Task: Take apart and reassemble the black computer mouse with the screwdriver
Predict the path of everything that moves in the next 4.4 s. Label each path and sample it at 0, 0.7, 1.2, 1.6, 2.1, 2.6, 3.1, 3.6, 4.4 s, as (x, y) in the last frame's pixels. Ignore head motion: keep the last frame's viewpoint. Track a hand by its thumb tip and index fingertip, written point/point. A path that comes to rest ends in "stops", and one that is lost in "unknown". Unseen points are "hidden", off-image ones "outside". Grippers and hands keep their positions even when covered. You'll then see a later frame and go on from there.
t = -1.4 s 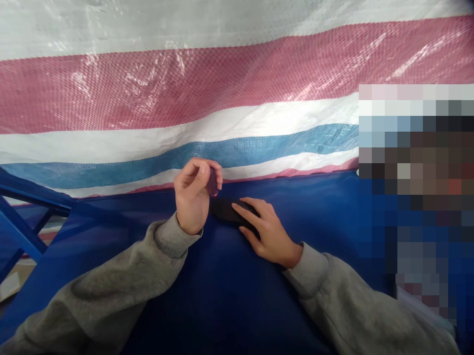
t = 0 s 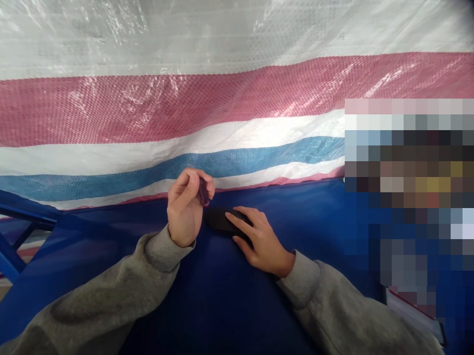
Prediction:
small red-handled screwdriver: (204, 193) (201, 196) (191, 215) (194, 246) (192, 261) stops
left hand: (196, 172)/(206, 184) (196, 171)/(205, 177) (200, 184)/(206, 184) (205, 209)/(213, 197) (217, 218)/(223, 209) (226, 235)/(229, 210) (228, 241)/(229, 212) stops
right hand: (237, 235)/(226, 215) (237, 236)/(225, 216) (237, 236)/(226, 216) (237, 237)/(226, 215) (237, 234)/(229, 214) (243, 223)/(235, 211) (233, 237)/(230, 211) (234, 237)/(232, 213) (244, 224)/(233, 217)

